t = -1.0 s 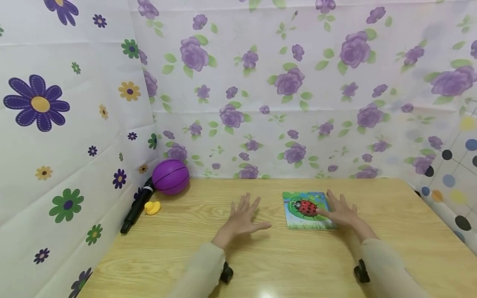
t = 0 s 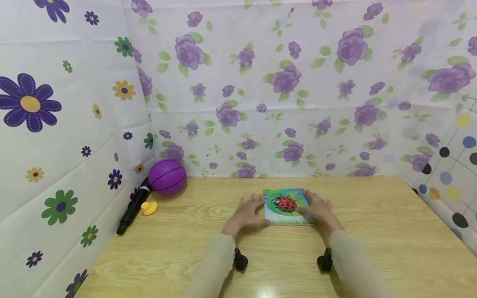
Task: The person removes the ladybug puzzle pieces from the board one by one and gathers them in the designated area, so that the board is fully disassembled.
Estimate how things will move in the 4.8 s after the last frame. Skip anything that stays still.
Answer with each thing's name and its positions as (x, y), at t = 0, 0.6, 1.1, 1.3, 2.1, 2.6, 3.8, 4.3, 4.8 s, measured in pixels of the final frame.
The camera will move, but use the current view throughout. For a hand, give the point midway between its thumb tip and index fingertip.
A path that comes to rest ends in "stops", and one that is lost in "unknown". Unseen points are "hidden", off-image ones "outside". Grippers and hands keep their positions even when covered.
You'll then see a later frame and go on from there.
ladybug puzzle board: (288, 206) (249, 214) stops
green and blue corner puzzle piece: (271, 195) (235, 201) (234, 204) (234, 204) (234, 204) (234, 204) (233, 205) (234, 204) (245, 196)
blue and red edge puzzle piece: (285, 195) (249, 201) stops
blue corner puzzle piece: (299, 194) (263, 201) stops
green edge puzzle piece: (272, 205) (235, 214) stops
left hand: (265, 209) (228, 217) stops
right hand: (297, 197) (266, 202) (265, 204) (265, 205) (236, 202) (235, 203) (235, 201) (236, 200) (247, 190)

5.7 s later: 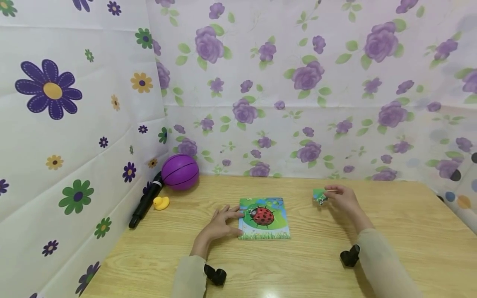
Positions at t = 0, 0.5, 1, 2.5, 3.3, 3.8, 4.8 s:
right hand: (318, 189) (319, 195) (319, 197) (262, 197) (251, 207) (251, 207) (253, 202)

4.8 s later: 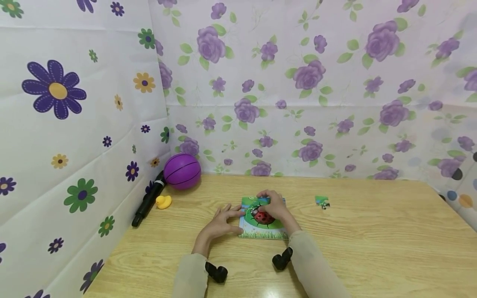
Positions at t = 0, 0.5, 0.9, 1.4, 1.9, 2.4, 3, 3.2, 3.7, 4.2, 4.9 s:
blue and red edge puzzle piece: (264, 201) (264, 201) (264, 203) (265, 202) (265, 199) (273, 191) (313, 189) (329, 190) (342, 197) (339, 199) (336, 201)
right hand: (255, 201) (259, 197) (256, 199) (258, 202) (260, 199) (270, 190) (310, 184) (326, 185) (338, 190) (333, 193) (333, 195)

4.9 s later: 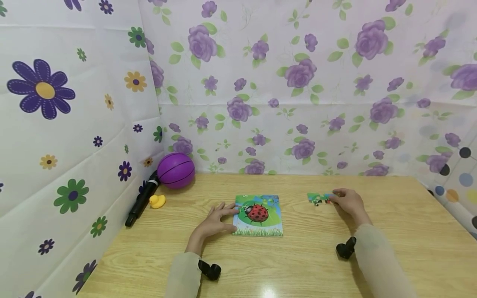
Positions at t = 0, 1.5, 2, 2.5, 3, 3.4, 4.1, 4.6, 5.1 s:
blue corner puzzle piece: (272, 201) (272, 201) (272, 201) (272, 201) (272, 201) (270, 201) (273, 200) (274, 196) (288, 191)
right hand: (326, 192) (264, 200) (261, 204) (261, 205) (262, 205) (262, 205) (266, 198) (270, 191) (284, 185)

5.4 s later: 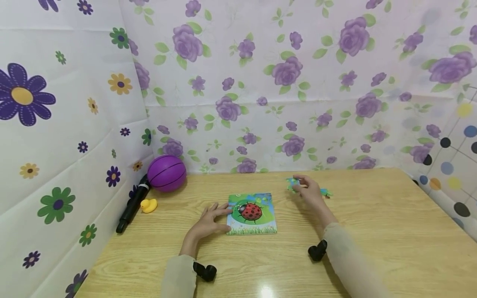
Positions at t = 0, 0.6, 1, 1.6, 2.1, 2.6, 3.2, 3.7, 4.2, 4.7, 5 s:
blue corner puzzle piece: (294, 185) (332, 186) (340, 192) stops
right hand: (289, 180) (325, 180) (335, 186) (334, 188) (334, 188) (324, 182) (274, 186) (241, 202) (239, 210) stops

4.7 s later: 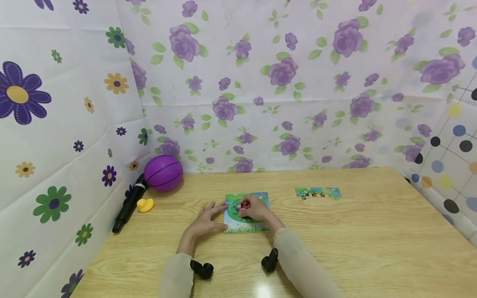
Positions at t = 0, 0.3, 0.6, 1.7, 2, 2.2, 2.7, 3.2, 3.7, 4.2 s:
green edge puzzle piece: (234, 210) (234, 209) (234, 210) (234, 209) (234, 209) (236, 204) (256, 196) (296, 202) (307, 203) (306, 203)
right hand: (236, 208) (235, 205) (235, 205) (234, 206) (235, 205) (237, 201) (258, 191) (296, 197) (307, 200) (306, 200)

